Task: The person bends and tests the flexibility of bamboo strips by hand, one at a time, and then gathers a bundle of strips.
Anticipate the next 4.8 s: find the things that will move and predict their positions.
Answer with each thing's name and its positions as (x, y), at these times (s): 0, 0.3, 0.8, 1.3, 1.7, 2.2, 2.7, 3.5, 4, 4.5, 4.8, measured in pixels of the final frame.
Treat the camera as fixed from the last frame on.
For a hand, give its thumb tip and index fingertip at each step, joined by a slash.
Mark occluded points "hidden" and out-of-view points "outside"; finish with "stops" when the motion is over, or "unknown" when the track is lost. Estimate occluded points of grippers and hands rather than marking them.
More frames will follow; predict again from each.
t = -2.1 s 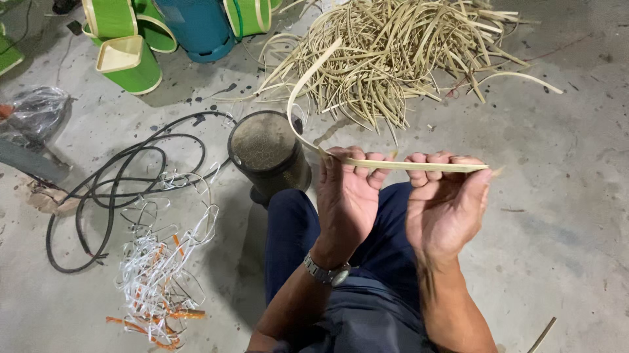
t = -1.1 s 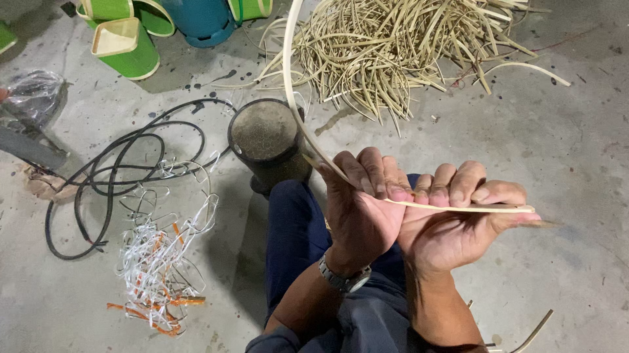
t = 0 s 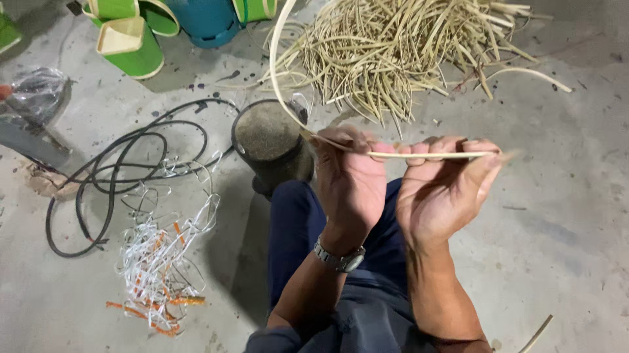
curved bamboo strip: (329, 142) (338, 121) (320, 138) (311, 158) (313, 159) (323, 156) (336, 149) (348, 153) (330, 153) (332, 159) (335, 158)
left hand: (315, 144)/(346, 144) (332, 123)/(351, 115) (325, 143)/(359, 136) (304, 162)/(335, 168) (301, 154)/(332, 169) (309, 148)/(337, 170) (329, 148)/(355, 165) (343, 149)/(366, 158) (323, 153)/(349, 163) (315, 148)/(342, 166) (319, 147)/(344, 169)
right hand: (501, 165)/(465, 159) (510, 121)/(472, 117) (489, 139)/(451, 138) (496, 182)/(438, 183) (497, 195)/(434, 193) (489, 196)/(433, 197) (512, 197)/(449, 194) (508, 184)/(457, 174) (497, 171)/(441, 178) (490, 187)/(431, 197) (487, 189)/(429, 202)

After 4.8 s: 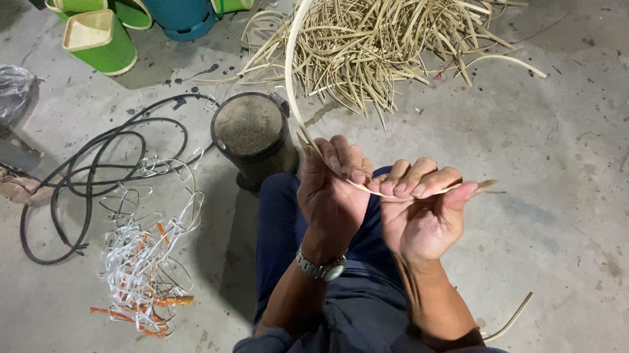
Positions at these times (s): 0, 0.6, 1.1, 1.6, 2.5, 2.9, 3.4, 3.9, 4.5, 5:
curved bamboo strip: (322, 157) (323, 152) (322, 151) (321, 148) (319, 145) (319, 145) (320, 144) (322, 143) (323, 142) (329, 140)
left hand: (305, 146)/(332, 168) (312, 150)/(339, 168) (313, 156)/(341, 172) (309, 149)/(337, 168) (307, 143)/(335, 165) (309, 143)/(336, 164) (311, 144)/(336, 164) (314, 144)/(339, 165) (315, 143)/(340, 164) (312, 138)/(341, 118)
right hand: (477, 184)/(420, 199) (485, 180)/(431, 193) (484, 167)/(432, 186) (476, 170)/(424, 189) (467, 163)/(418, 184) (467, 163)/(418, 183) (465, 164)/(419, 185) (469, 164)/(421, 183) (470, 162)/(421, 181) (505, 161)/(463, 170)

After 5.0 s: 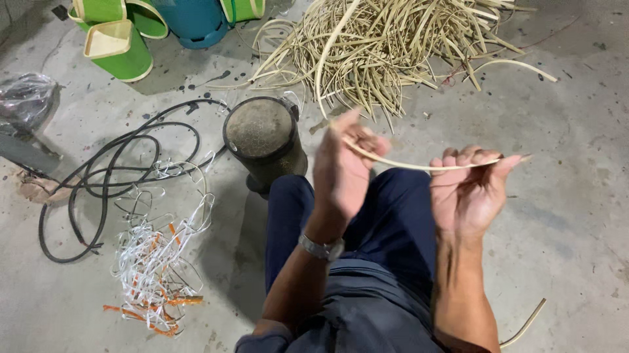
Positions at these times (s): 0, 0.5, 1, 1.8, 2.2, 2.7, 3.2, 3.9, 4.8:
curved bamboo strip: (344, 139) (346, 144) (350, 169) (330, 146) (334, 156) (344, 158) (345, 157) (344, 154) (346, 149)
left hand: (328, 137)/(356, 118) (341, 156)/(348, 165) (352, 174)/(345, 153) (321, 152)/(364, 156) (322, 157)/(361, 170) (327, 153)/(365, 176) (329, 147)/(363, 178) (328, 142)/(357, 173) (328, 131)/(353, 162)
right hand: (519, 161)/(476, 169) (515, 135)/(471, 127) (506, 118)/(485, 125) (513, 172)/(465, 171) (528, 200)/(469, 191) (530, 205)/(471, 199) (524, 196)/(466, 195) (513, 196)/(456, 195) (488, 193)/(440, 197)

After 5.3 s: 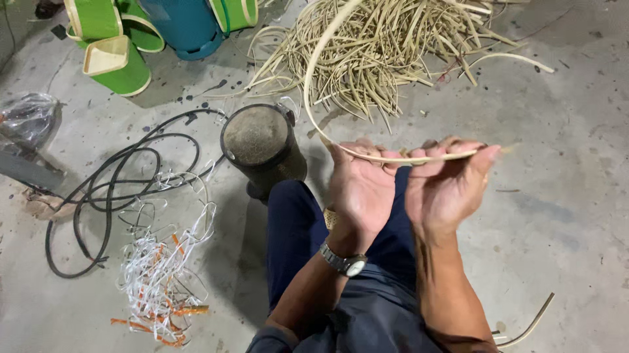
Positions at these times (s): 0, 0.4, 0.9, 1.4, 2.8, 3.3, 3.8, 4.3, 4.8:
curved bamboo strip: (329, 140) (330, 136) (310, 145) (313, 148) (316, 148) (319, 148) (319, 145) (320, 146) (318, 138)
left hand: (331, 145)/(357, 154) (318, 136)/(339, 130) (313, 149)/(346, 150) (297, 143)/(332, 166) (300, 147)/(334, 171) (303, 147)/(335, 169) (307, 146)/(337, 168) (309, 144)/(337, 168) (313, 141)/(340, 154)
right hand: (500, 155)/(458, 158) (461, 156)/(431, 139) (484, 142)/(441, 147) (487, 176)/(430, 185) (464, 165)/(419, 183) (462, 165)/(418, 182) (461, 162)/(417, 180) (458, 163)/(417, 179) (450, 165)/(425, 162)

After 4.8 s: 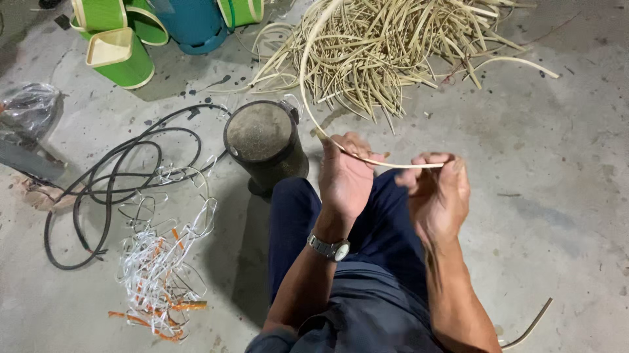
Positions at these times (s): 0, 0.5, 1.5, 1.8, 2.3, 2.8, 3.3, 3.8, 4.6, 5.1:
curved bamboo strip: (325, 135) (430, 153) hidden hidden hidden hidden hidden hidden hidden hidden
curved bamboo strip: hidden hidden hidden hidden hidden hidden (452, 225) (453, 130) (282, 115) (311, 98)
left hand: (321, 139)/(347, 152) (350, 185)/(360, 198) (340, 203)/(344, 211) (338, 201)/(342, 212) (335, 201)/(337, 213) (337, 203)/(338, 210) (339, 200)/(341, 210) (331, 194)/(338, 197) (258, 105)/(279, 106) (264, 80)/(277, 85)
right hand: (458, 166)/(432, 162) (542, 217)/(527, 219) (410, 217)/(413, 228) (419, 226)/(421, 234) (423, 226)/(423, 232) (423, 234)/(421, 234) (443, 227)/(442, 230) (441, 182)/(435, 182) (376, 160)/(381, 151) (455, 108)/(438, 97)

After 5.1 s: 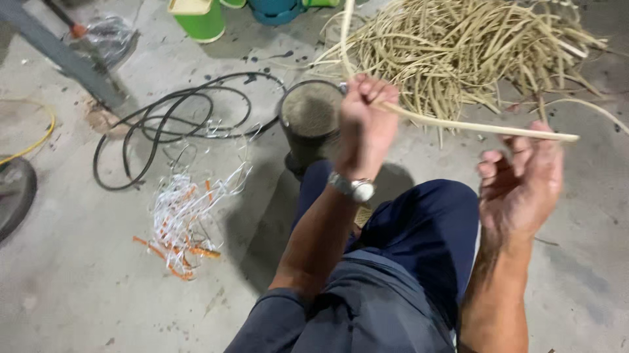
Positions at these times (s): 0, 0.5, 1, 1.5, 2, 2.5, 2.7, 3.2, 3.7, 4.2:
curved bamboo strip: (388, 106) (405, 103) (409, 103) (409, 104) (417, 105) (399, 113) (417, 102) (421, 95) (423, 93) (418, 108)
left hand: (346, 79)/(360, 87) (364, 73)/(373, 79) (363, 74)/(374, 79) (365, 74)/(374, 80) (387, 91)/(412, 75) (372, 99)/(392, 73) (392, 89)/(408, 73) (398, 85)/(415, 71) (399, 85)/(418, 72) (400, 101)/(417, 97)
right hand: (547, 149)/(528, 133) (567, 131)/(548, 132) (568, 131)/(546, 134) (571, 131)/(548, 134) (580, 144)/(549, 141) (556, 141)/(544, 137) (567, 131)/(555, 134) (566, 133)/(551, 134) (567, 130)/(553, 134) (563, 140)/(549, 137)

